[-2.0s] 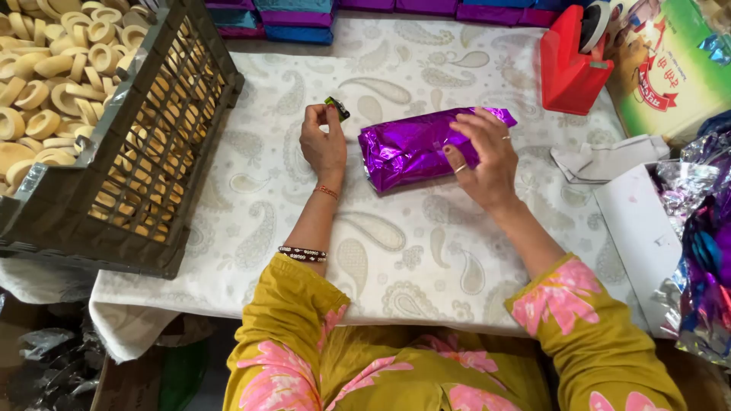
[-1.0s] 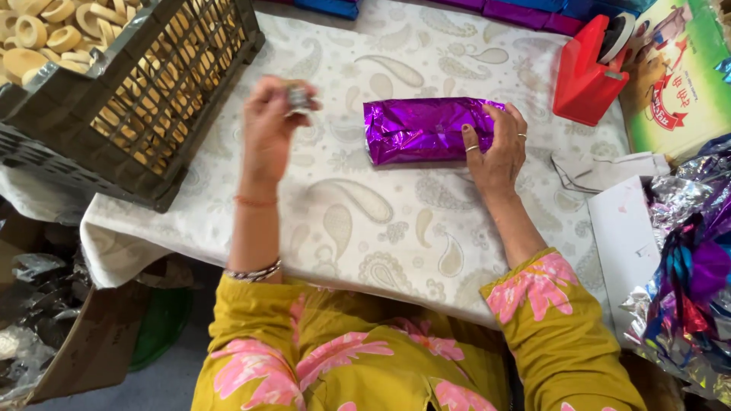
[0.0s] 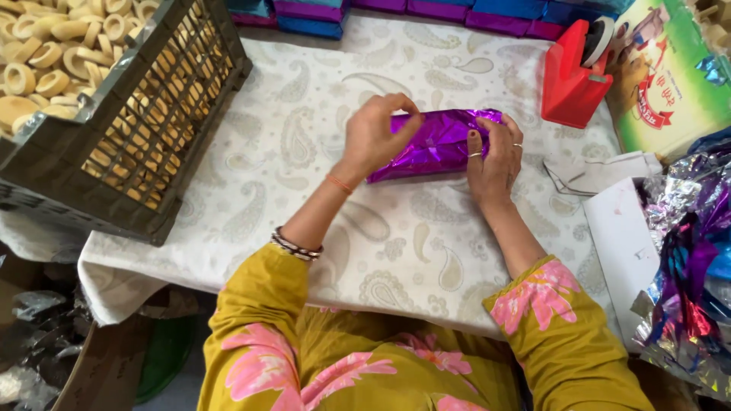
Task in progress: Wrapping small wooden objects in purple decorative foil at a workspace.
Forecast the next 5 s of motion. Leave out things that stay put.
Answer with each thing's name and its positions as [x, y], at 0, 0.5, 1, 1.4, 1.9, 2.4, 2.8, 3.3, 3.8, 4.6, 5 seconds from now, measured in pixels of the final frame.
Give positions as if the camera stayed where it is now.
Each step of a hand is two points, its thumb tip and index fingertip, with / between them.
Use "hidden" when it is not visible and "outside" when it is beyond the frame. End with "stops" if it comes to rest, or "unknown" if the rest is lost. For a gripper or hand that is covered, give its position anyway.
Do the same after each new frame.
left hand: [419, 117]/[415, 112] [433, 169]/[429, 139] [433, 167]/[430, 142] [434, 165]/[431, 144] [398, 130]/[403, 116] [411, 167]/[407, 148] [415, 141]/[410, 123] [403, 120]/[392, 118] [411, 144]/[398, 142] [412, 135]/[401, 126] [414, 140]/[395, 127]
right hand: [472, 133]/[480, 122] [469, 150]/[462, 128] [477, 153]/[464, 143] [451, 147]/[445, 131] [443, 151]/[440, 140] [446, 150]/[445, 139] [476, 137]/[481, 126] [492, 124]/[495, 136] [463, 136]/[468, 157] [454, 142]/[465, 151] [454, 143]/[462, 152]

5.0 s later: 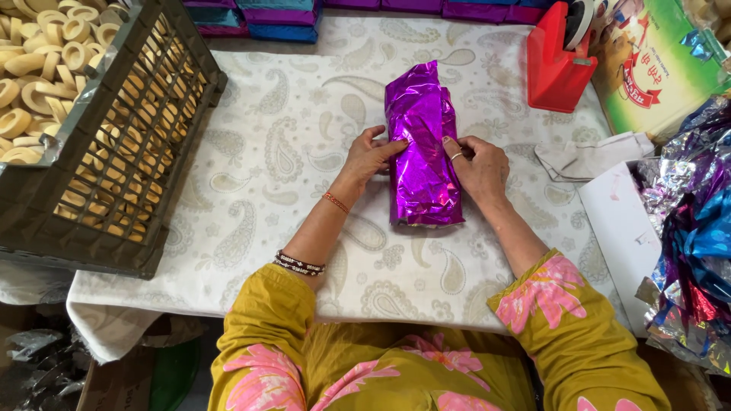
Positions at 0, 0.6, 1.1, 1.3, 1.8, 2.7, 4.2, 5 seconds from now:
purple foil-wrapped package: [421, 150] [408, 146] [405, 148] [402, 150] [403, 150] [409, 149] [433, 136] [432, 151]
left hand: [404, 142]/[383, 128] [392, 136]/[366, 124] [398, 120]/[402, 115] [400, 122]/[409, 128] [404, 132]/[397, 146] [400, 145]/[374, 138] [423, 162]/[411, 119] [431, 156]/[419, 130]
right hand: [446, 142]/[454, 149] [478, 124]/[468, 143] [413, 172]/[410, 140] [412, 172]/[405, 147] [413, 172]/[404, 154] [433, 154]/[439, 148] [447, 153]/[464, 127] [440, 152]/[460, 138]

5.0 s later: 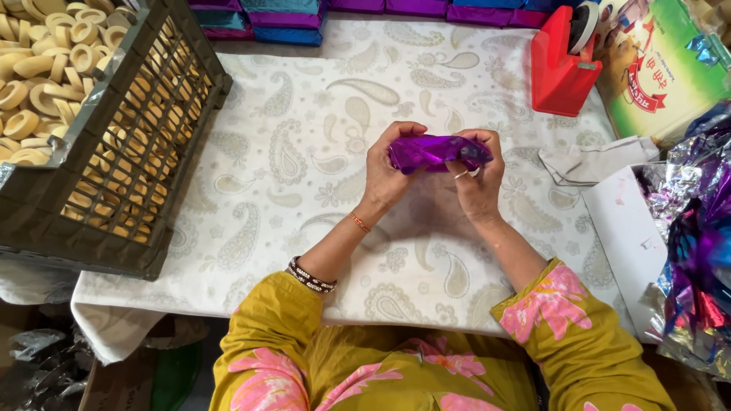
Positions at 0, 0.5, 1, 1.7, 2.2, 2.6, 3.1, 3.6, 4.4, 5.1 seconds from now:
purple foil-wrapped package: [436, 153] [433, 151] [430, 150] [429, 148] [429, 151] [436, 153] [419, 154] [429, 158] [439, 155] [440, 156]
left hand: [435, 158]/[424, 132] [434, 150]/[426, 142] [426, 145]/[422, 141] [427, 146]/[420, 138] [426, 145]/[421, 140] [435, 155]/[399, 118] [451, 173]/[436, 174] [439, 183]/[412, 148] [430, 154]/[419, 134] [433, 156]/[423, 141]
right hand: [444, 154]/[464, 140] [454, 158]/[479, 137] [444, 160]/[476, 127] [449, 160]/[481, 137] [445, 163]/[483, 129] [443, 160]/[462, 134] [438, 164]/[446, 144] [428, 167]/[448, 141] [446, 155]/[462, 136] [445, 157]/[458, 146]

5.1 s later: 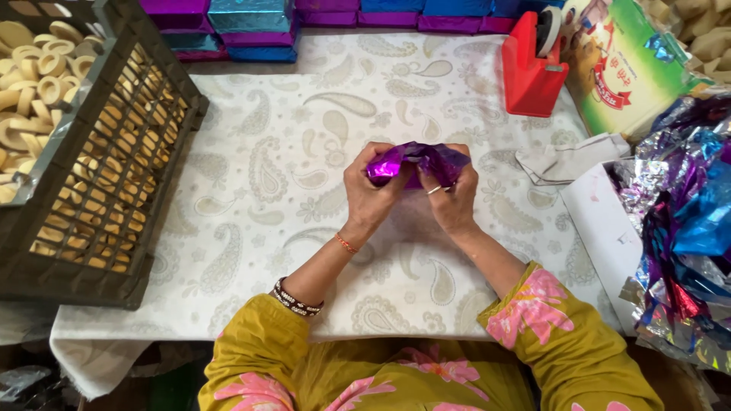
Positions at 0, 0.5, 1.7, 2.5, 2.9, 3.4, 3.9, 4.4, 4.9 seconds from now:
left hand: [410, 167]/[399, 152] [403, 165]/[386, 147] [378, 171]/[343, 138] [409, 164]/[397, 153] [407, 161]/[389, 142] [409, 157]/[400, 136] [420, 145]/[413, 143] [420, 211]/[426, 210] [409, 201]/[422, 169]
right hand: [422, 167]/[435, 156] [426, 163]/[436, 158] [435, 155]/[447, 154] [420, 161]/[440, 151] [410, 203]/[428, 206] [411, 181]/[417, 166] [413, 182]/[417, 158] [409, 180]/[417, 165] [425, 171]/[432, 167]

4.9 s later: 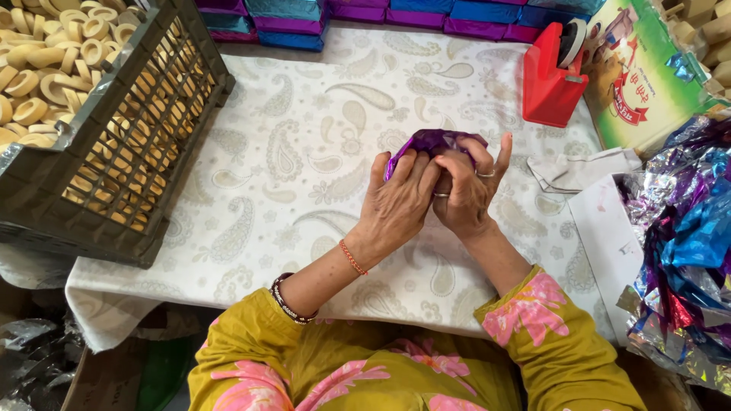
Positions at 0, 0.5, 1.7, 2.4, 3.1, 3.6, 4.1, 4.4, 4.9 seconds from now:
purple foil-wrapped package: [434, 155] [432, 139] [422, 151] [422, 148] [429, 145] [422, 145] [422, 149] [425, 154] [427, 154]
left hand: [417, 189]/[433, 158] [423, 172]/[435, 140] [419, 159]/[405, 137] [406, 147]/[401, 142] [430, 158]/[431, 143] [431, 156]/[406, 128] [428, 147]/[412, 137] [426, 156]/[414, 138] [408, 154]/[381, 136]
right hand: [436, 161]/[442, 156] [463, 150]/[485, 138] [438, 159]/[441, 147] [436, 159]/[440, 146] [436, 156]/[440, 145] [438, 160]/[441, 146] [439, 159]/[448, 145] [439, 158]/[456, 130] [441, 157]/[450, 141]

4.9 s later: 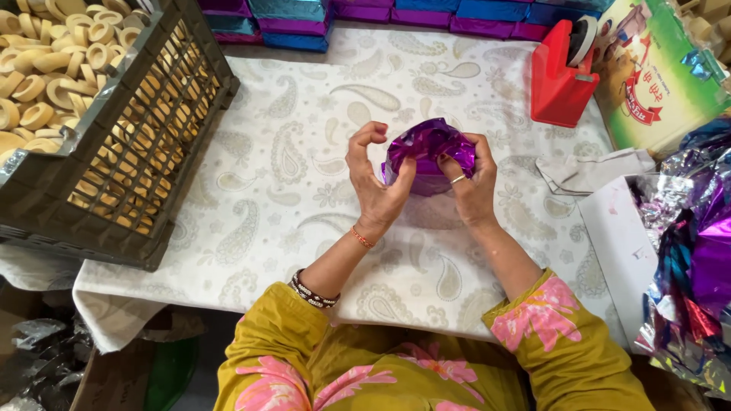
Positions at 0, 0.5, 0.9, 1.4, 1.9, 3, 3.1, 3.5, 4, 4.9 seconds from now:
left hand: [409, 156]/[381, 138] [400, 141]/[393, 140] [415, 160]/[389, 134] [407, 156]/[397, 151] [428, 160]/[400, 125] [406, 142]/[396, 142] [402, 135]/[391, 137] [408, 159]/[379, 137] [421, 159]/[411, 162] [420, 159]/[407, 123]

